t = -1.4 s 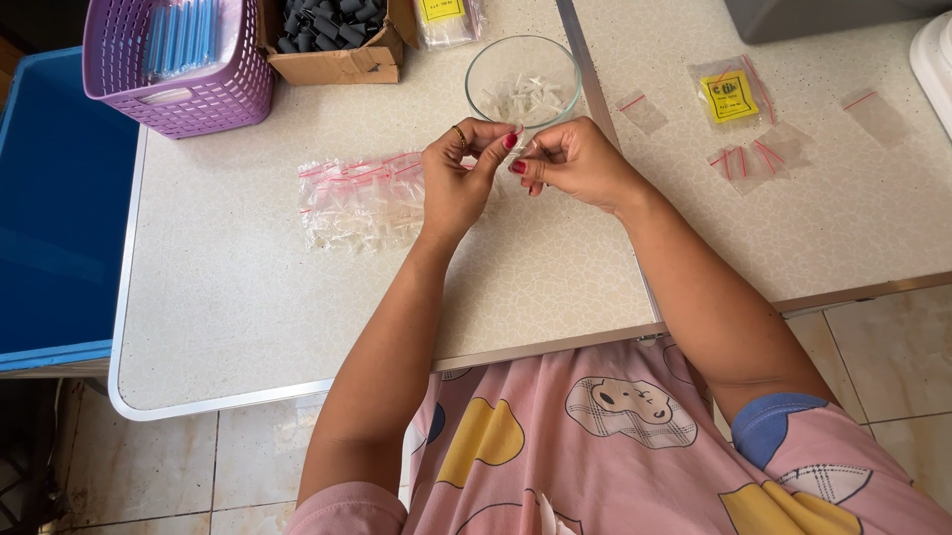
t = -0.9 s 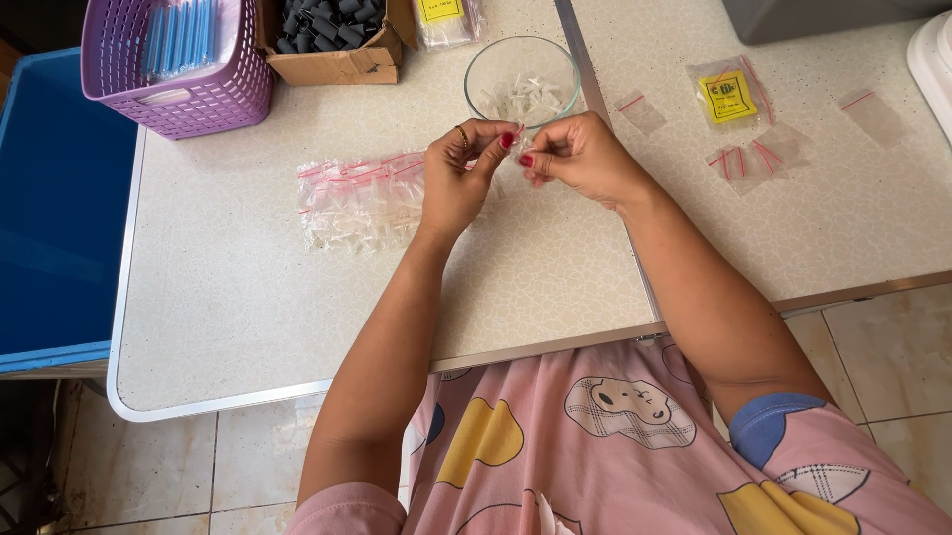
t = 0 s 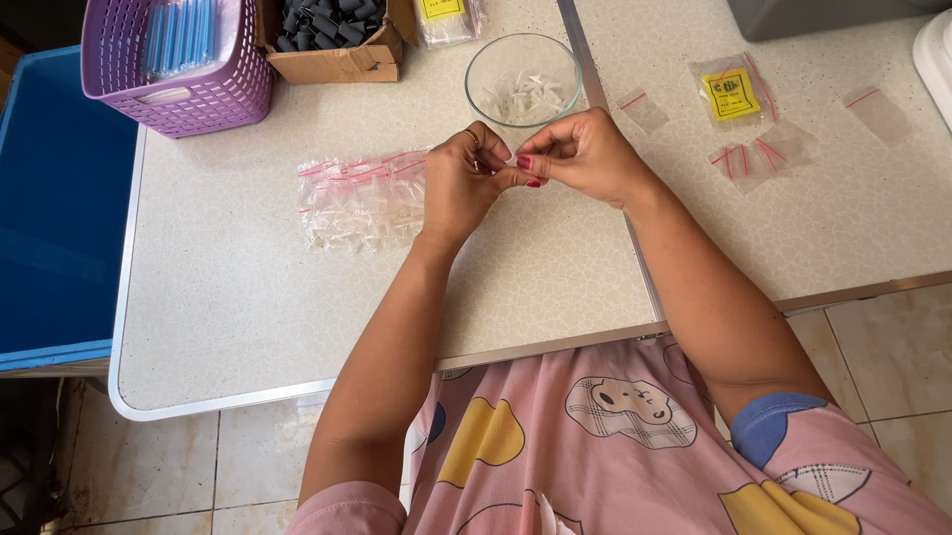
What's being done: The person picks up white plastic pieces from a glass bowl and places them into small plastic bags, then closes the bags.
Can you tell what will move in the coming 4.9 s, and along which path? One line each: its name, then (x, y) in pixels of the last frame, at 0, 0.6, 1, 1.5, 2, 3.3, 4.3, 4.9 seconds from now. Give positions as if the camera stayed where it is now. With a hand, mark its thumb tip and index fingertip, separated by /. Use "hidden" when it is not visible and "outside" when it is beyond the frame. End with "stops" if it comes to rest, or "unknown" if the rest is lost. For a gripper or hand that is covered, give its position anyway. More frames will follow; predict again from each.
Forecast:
small clear zip bag with red seal: (513, 163) (522, 147) (526, 150) (526, 154) (522, 153) (470, 131) (476, 138) (503, 152)
pinch of white plastic pieces: hidden hidden hidden hidden hidden (509, 102) (521, 88) (518, 134)
left hand: (539, 183)/(508, 161) (532, 153)/(526, 136) (535, 162)/(519, 146) (527, 156)/(523, 156) (542, 177)/(524, 127) (499, 134)/(472, 113) (510, 145)/(483, 114) (527, 163)/(507, 133)
right hand: (515, 165)/(517, 156) (528, 147)/(529, 153) (532, 147)/(535, 148) (542, 161)/(537, 145) (538, 140)/(539, 132) (517, 107)/(513, 101) (535, 99)/(526, 83) (526, 131)/(526, 114)

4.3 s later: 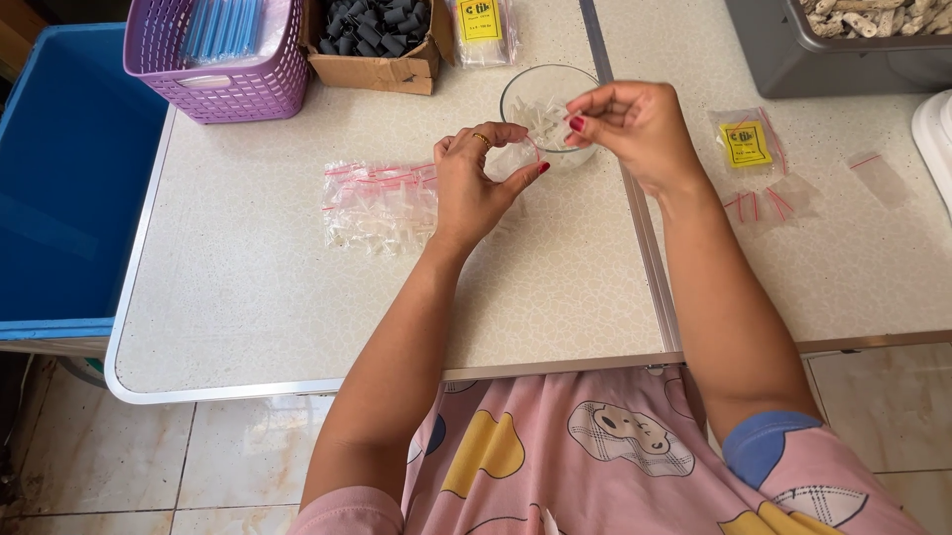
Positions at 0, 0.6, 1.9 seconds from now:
small clear zip bag with red seal: (515, 158) (538, 174) (537, 164)
pinch of white plastic pieces: (564, 116) (555, 158) (555, 159)
left hand: (547, 168)/(524, 136) (560, 187)/(544, 157) (554, 178)/(534, 153)
right hand: (576, 128)/(570, 112) (563, 157)/(565, 141) (565, 158)/(565, 152)

